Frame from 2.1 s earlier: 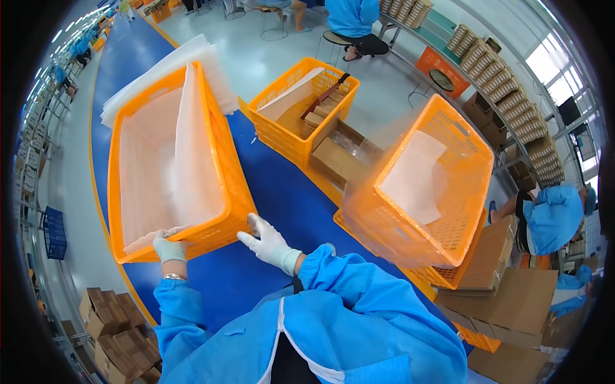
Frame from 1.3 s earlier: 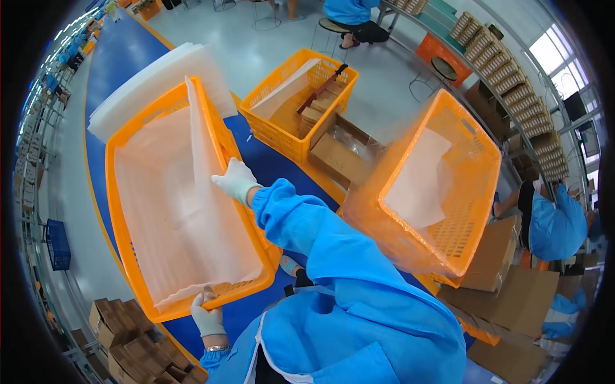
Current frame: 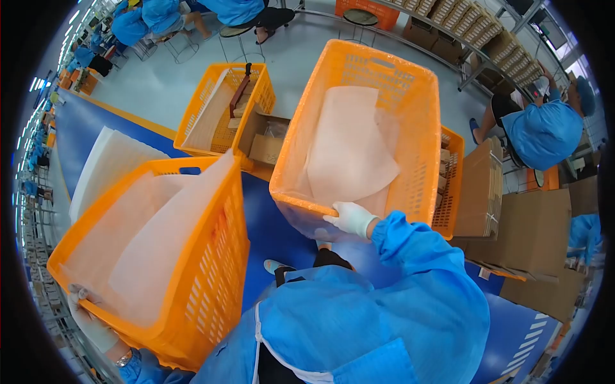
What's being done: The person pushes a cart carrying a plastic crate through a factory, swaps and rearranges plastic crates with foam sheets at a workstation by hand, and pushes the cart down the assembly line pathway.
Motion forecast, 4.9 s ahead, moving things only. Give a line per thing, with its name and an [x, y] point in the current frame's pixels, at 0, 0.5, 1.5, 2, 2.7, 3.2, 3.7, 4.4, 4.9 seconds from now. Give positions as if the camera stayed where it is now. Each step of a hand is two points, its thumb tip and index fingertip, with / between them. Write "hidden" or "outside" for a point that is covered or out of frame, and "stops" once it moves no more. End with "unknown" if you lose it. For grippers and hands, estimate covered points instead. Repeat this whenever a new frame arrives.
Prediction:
foam-lined orange crate: [159, 254] [176, 260] [192, 192] [315, 66] [396, 100] [369, 99] [372, 101] [399, 109] [399, 109]
plastic-wrapped orange crate: [357, 139] [376, 162] [403, 253] [430, 235] [460, 259] [457, 269] [460, 260] [455, 280] [436, 280]
small white foam sheet: [348, 144] [355, 172] [388, 246] [429, 227] [480, 256] [477, 263] [475, 265] [454, 265] [427, 268]
left hand: [75, 291]/[71, 279] [83, 277]/[79, 271] [98, 148]/[106, 130] [301, 8]/[301, 1] [379, 115]/[388, 121] [336, 140]/[336, 141] [358, 146]/[358, 150] [458, 157]/[459, 152] [387, 260]/[404, 270]
right hand: [326, 219]/[335, 215] [366, 261]/[369, 243] [332, 343]/[343, 330] [372, 259]/[385, 253] [439, 279]/[437, 282] [448, 281]/[444, 285] [449, 280]/[448, 281] [432, 272]/[435, 272] [399, 264]/[407, 259]

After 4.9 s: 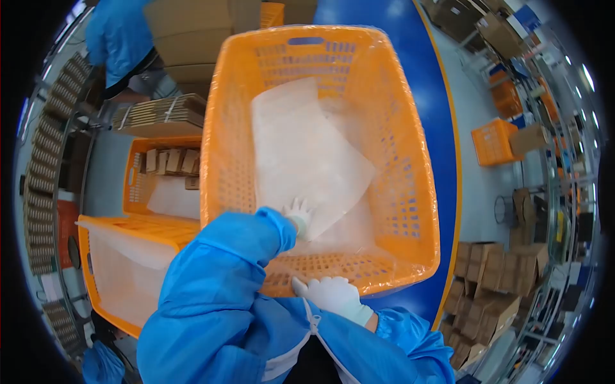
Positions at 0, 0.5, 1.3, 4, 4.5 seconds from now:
plastic-wrapped orange crate: [319, 158] [320, 185] [268, 197] outside outside
small white foam sheet: [306, 154] [307, 169] [145, 267] outside hidden
left hand: [307, 240]/[314, 206] [306, 219]/[308, 214] [176, 316]/[175, 312] outside outside
right hand: [307, 296]/[298, 278] [315, 319]/[304, 305] [312, 299]/[311, 284] outside outside

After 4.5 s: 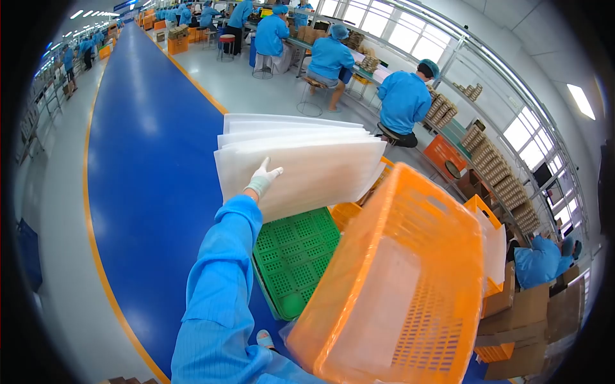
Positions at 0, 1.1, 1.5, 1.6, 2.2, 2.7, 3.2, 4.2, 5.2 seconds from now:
plastic-wrapped orange crate: [394, 283] [314, 227] [288, 201] [282, 190] [250, 123] [221, 86] [207, 71] [179, 48] [156, 42]
stack of white foam sheets: [298, 163] [268, 122] [242, 102] [235, 94] [222, 64] [199, 50] [196, 41] [174, 31] [155, 28]
cart with metal handle: [264, 288] [264, 288] [264, 288] [203, 200] hidden hidden hidden hidden hidden
green plastic crate: [296, 257] [296, 257] [296, 257] [229, 215] hidden hidden hidden hidden hidden
left hand: [282, 168]/[265, 156] [244, 170]/[238, 158] [254, 216]/[229, 194] [255, 223]/[229, 202] [232, 180]/[214, 167] [196, 127]/[188, 117] [178, 100]/[173, 95] [156, 65]/[154, 64] [139, 56]/[137, 58]
right hand: outside/[377, 383] [361, 323]/[359, 311] [344, 299]/[339, 287] [336, 284]/[330, 274] [277, 185]/[277, 173] [250, 120]/[252, 103] [237, 88]/[238, 75] [195, 55]/[194, 51] [168, 42]/[167, 42]

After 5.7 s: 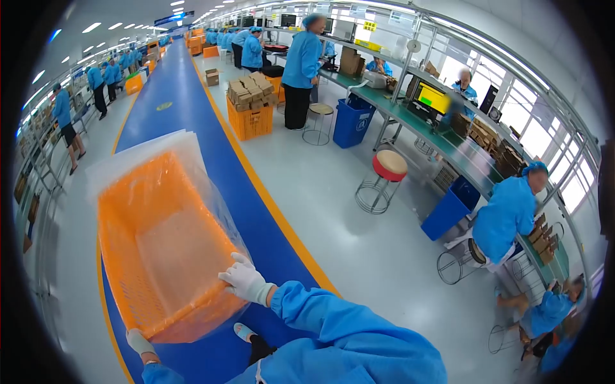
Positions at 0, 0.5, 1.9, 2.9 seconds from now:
plastic-wrapped orange crate: [171, 248] [142, 170] [151, 94] [158, 69]
stack of white foam sheets: [144, 154] [138, 111] [161, 66] [157, 54]
left hand: [137, 330]/[132, 320] [104, 227]/[104, 225] [124, 113]/[126, 115] [143, 80]/[143, 81]
right hand: [228, 289]/[222, 277] [165, 190]/[169, 186] [155, 96]/[158, 95] [167, 73]/[169, 71]

